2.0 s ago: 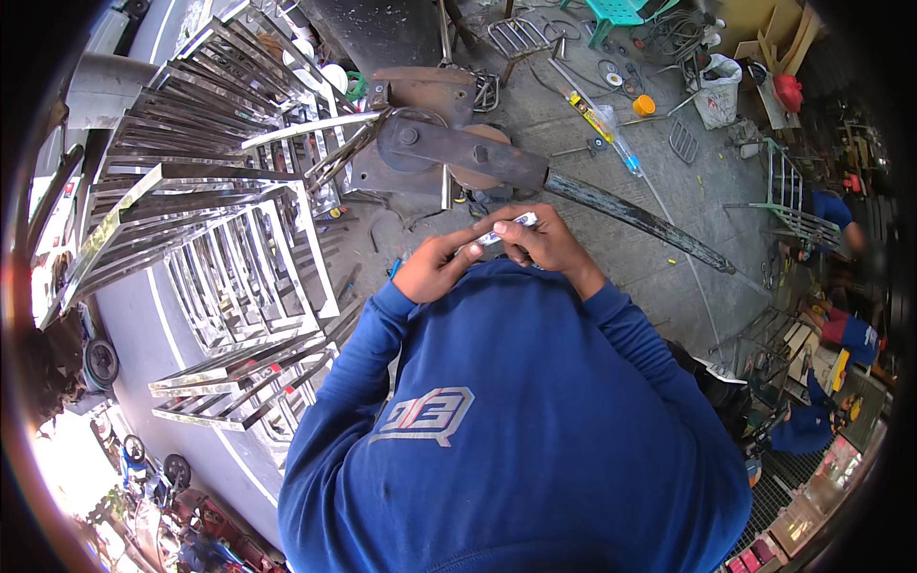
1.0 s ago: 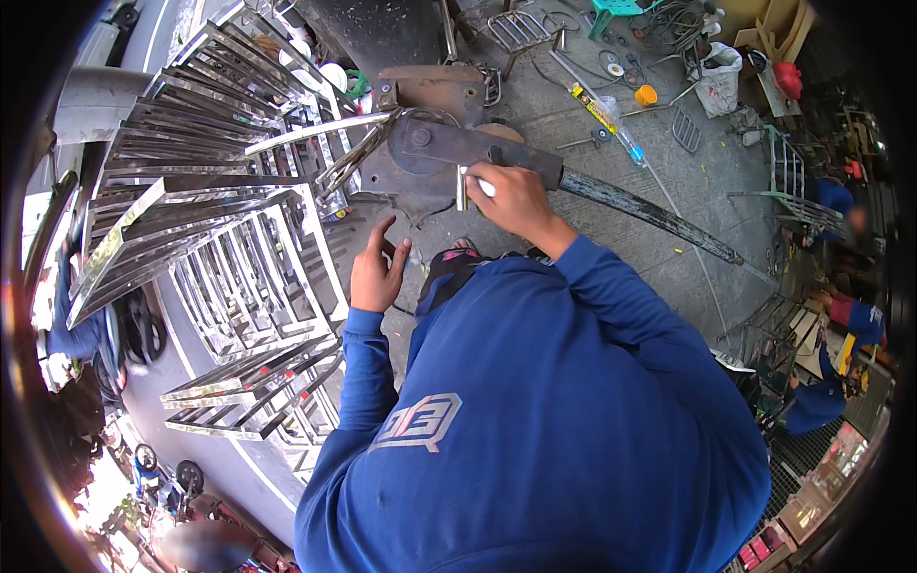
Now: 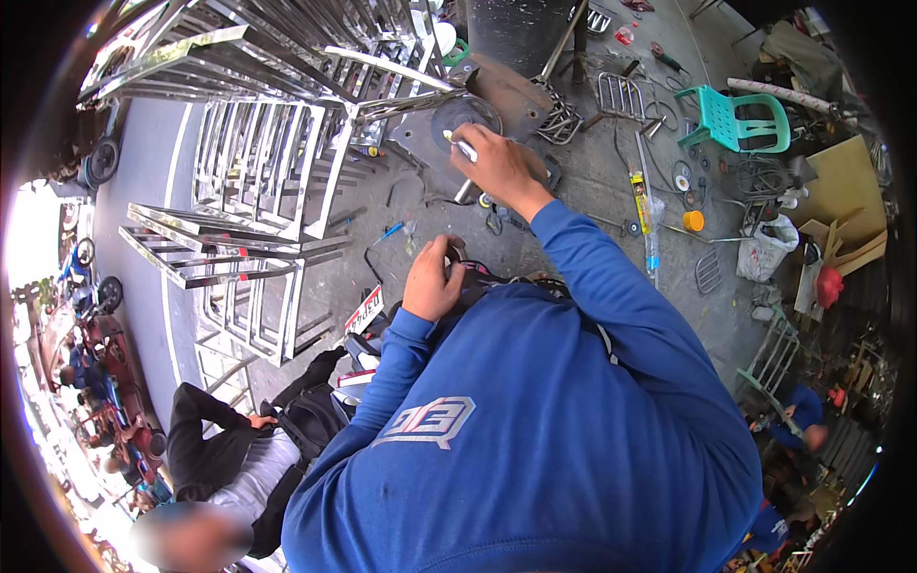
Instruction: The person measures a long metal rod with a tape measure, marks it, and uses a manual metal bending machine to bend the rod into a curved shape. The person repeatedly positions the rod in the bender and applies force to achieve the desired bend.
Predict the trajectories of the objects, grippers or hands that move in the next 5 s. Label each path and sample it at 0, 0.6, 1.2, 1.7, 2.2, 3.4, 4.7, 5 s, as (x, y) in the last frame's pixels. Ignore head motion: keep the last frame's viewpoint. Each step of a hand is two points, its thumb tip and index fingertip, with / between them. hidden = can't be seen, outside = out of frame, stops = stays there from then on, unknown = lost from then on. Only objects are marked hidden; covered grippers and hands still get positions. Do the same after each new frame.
white marker pen: (461, 145) (521, 193) (639, 291) (648, 314) (522, 260) hidden hidden hidden
long bender lever arm: (533, 169) (533, 169) (533, 169) (533, 169) (533, 169) (609, 186) (596, 98) (571, 73)
left hand: (459, 262)/(458, 245) (437, 206)/(440, 198) (616, 254)/(612, 241) (633, 265)/(622, 279) (554, 228)/(559, 226) (582, 301)/(571, 293) (610, 291)/(601, 294) (618, 277)/(606, 278)
right hand: (456, 150)/(460, 139) (516, 191)/(523, 190) (633, 289)/(631, 286) (632, 311)/(637, 311) (652, 287)/(652, 273) (715, 208)/(712, 216) (679, 67)/(696, 92) (661, 33)/(681, 51)

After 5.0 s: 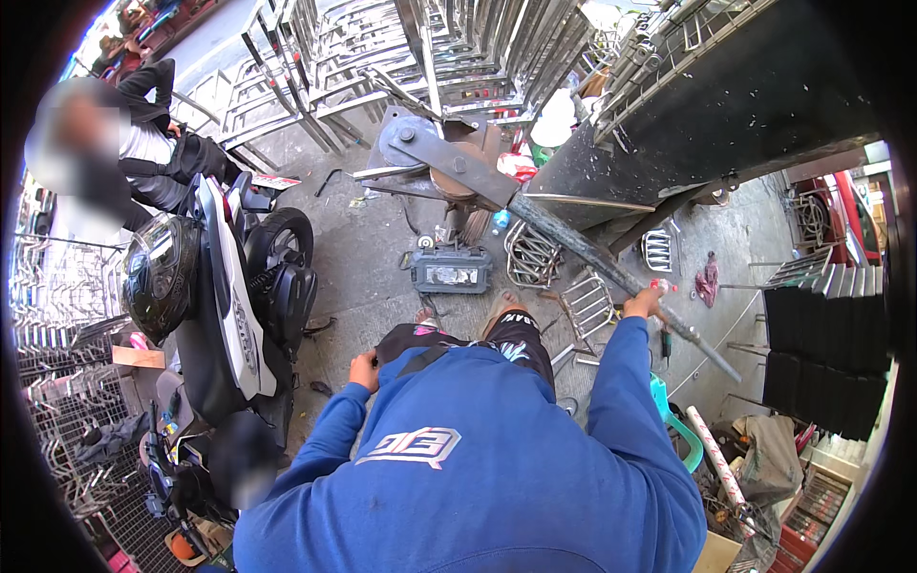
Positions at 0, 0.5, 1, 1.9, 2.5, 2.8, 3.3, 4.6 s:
long bender lever arm: (565, 236) (565, 189) (574, 190) (555, 179) stops
bent steel tube: (384, 172) (384, 172) (384, 172) (384, 172) (384, 172) (384, 172) (432, 107) (441, 214)
locking pliers: (400, 95) (400, 95) (400, 95) (407, 110) (395, 37) (478, 89) (578, 161) (589, 172)
left hand: (389, 364)/(384, 355) (420, 354)/(416, 348) (412, 346)/(411, 345) (356, 91)/(365, 89) (353, 23)/(369, 29) (358, 164)/(340, 188) (369, 176)/(360, 194) (374, 280)/(360, 288)
right hand: (662, 288)/(662, 321) (683, 213)/(688, 234) (679, 212)/(681, 220) (361, 78)/(370, 84) (406, 40)/(389, 35) (476, 106)/(476, 113) (560, 149)/(560, 166) (593, 184)/(587, 186)

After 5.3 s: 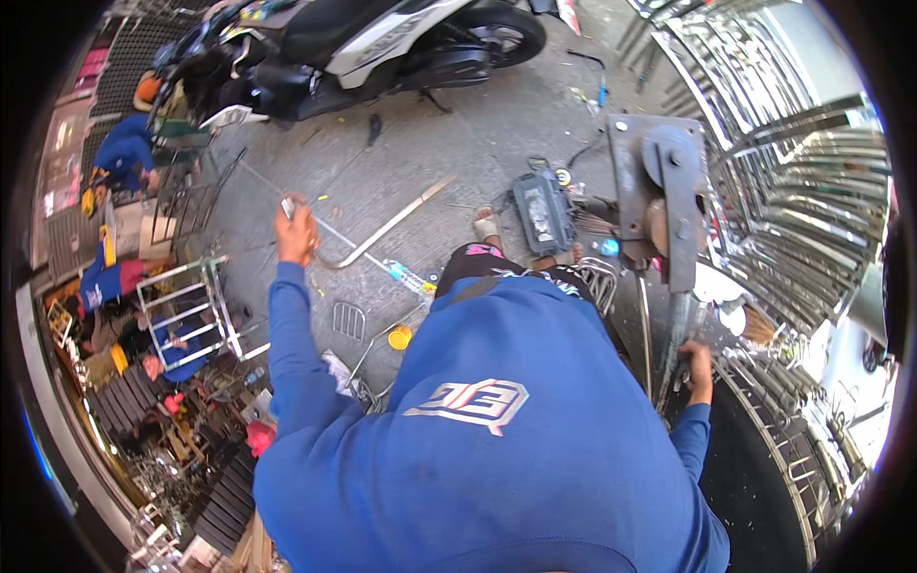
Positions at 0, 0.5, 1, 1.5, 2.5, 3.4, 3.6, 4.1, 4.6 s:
bent steel tube: (375, 236) (385, 197) (390, 168) (276, 107) (535, 461) (565, 121) (583, 103) (580, 107) (600, 120)
locking pliers: (681, 375) (591, 236) (599, 54) (676, 25) (607, 266) (581, 229) (602, 234) (620, 241) (644, 235)
left hand: (306, 208)/(302, 204) (327, 182)/(326, 180) (313, 115)/(355, 63) (305, 11)/(325, 6) (407, 63)/(435, 78) outside/(489, 15) outside/(519, 5) outside/(506, 15) (547, 12)/(534, 18)
right hand: (688, 343)/(682, 344) (561, 225)/(579, 196) (564, 139)/(561, 99) (652, 49)/(660, 45) (629, 261)/(613, 237) (581, 212)/(586, 204) (598, 209)/(612, 214) (608, 213)/(619, 221) (634, 208)/(638, 221)

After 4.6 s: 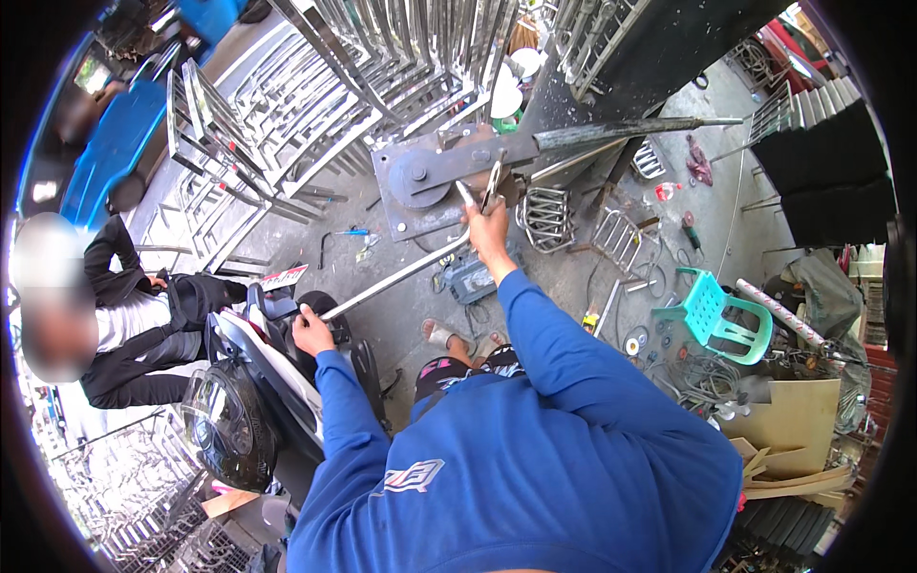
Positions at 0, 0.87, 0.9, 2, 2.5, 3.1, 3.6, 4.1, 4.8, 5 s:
bent steel tube: (415, 268) (411, 250) (410, 251) (421, 238) (422, 263) (427, 186) (465, 180) (468, 190) (518, 319) (463, 318)
locking pliers: (491, 189) (467, 240) (464, 245) (402, 272) (460, 258) (621, 258) (644, 237) (623, 221) (593, 239) (526, 230)
left hand: (298, 304)/(306, 313) (349, 292)/(329, 294) (353, 294)/(330, 298) (351, 301)/(337, 297) (363, 316)/(352, 315) (344, 286)/(324, 290) (344, 281)/(328, 281) (355, 294)/(340, 293) (414, 353)/(403, 359) (382, 363)/(377, 358)
right hand: (470, 203)/(481, 197) (454, 225)/(446, 224) (455, 225)/(446, 225) (392, 257)/(387, 265) (447, 249)/(437, 251) (601, 248)/(602, 242) (631, 238)/(623, 227) (614, 221)/(602, 203) (572, 242)/(564, 241) (512, 241)/(509, 243)

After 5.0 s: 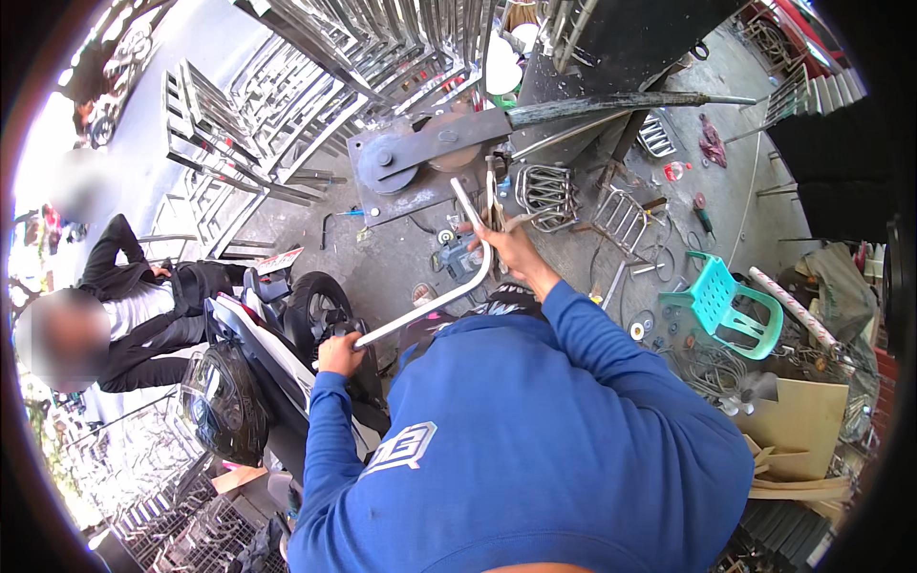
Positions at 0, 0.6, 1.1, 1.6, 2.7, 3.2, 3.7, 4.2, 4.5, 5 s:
bent steel tube: (437, 302) (414, 267) (386, 234) (396, 224) (392, 227) (413, 278) (298, 140) (343, 123) (386, 169) (505, 231)
locking pliers: (499, 212) (481, 240) (449, 218) (388, 258) (425, 240) (454, 278) (581, 215) (566, 244) (566, 220) (603, 140)
left hand: (363, 344)/(358, 339) (359, 308)/(354, 305) (331, 279)/(328, 275) (339, 281)/(333, 282) (336, 273)/(329, 274) (352, 308)/(345, 305) (230, 294)/(218, 300) (226, 237)/(215, 235) (246, 228)/(234, 222) (478, 327)/(477, 325)
right hand: (482, 224)/(481, 225) (464, 235)/(460, 230) (429, 207)/(426, 203) (382, 231)/(376, 241) (419, 217)/(405, 217) (441, 257)/(430, 264) (560, 216)/(560, 203) (541, 244)/(540, 230) (538, 242)/(532, 211) (554, 167)/(567, 132)

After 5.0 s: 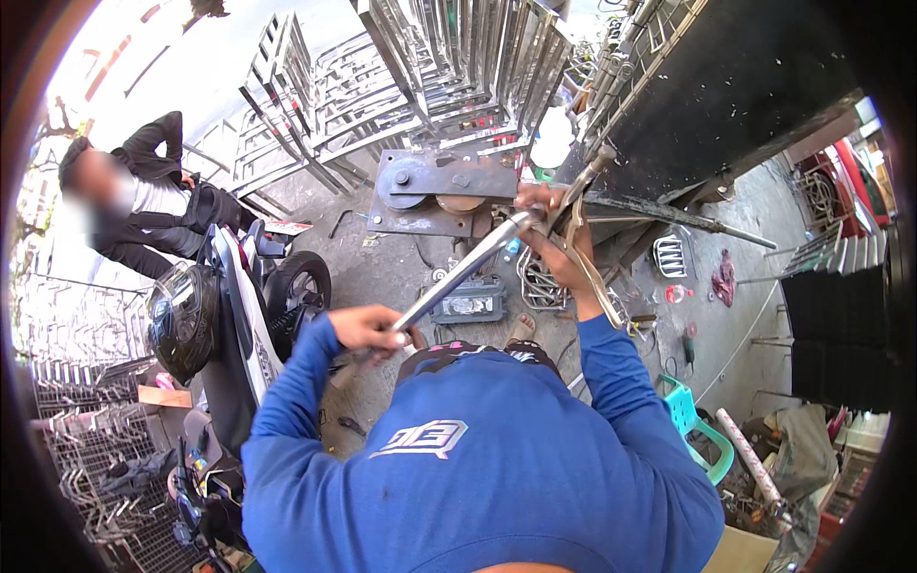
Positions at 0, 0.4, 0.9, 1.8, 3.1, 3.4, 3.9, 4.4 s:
bent steel tube: (461, 269) (476, 152) (441, 91) (454, 73) (444, 85) (440, 98) (446, 124) (447, 130)
locking pliers: (576, 222) (587, 213) (593, 237) (605, 254) (563, 316) (557, 322) (552, 333) (550, 333)
left hand: (408, 340)/(411, 341) (471, 230)/(460, 226) (432, 86)/(457, 100) (456, 31)/(453, 29) (458, 32)/(450, 32) (455, 46)/(446, 49) (463, 72)/(453, 71) (465, 75)/(456, 76)
right hand: (523, 231)/(547, 205) (560, 218)/(569, 202) (560, 236)/(572, 225) (583, 245)/(593, 240) (561, 305)/(570, 305) (556, 314)/(565, 315) (553, 322)/(561, 323) (552, 324)/(562, 326)

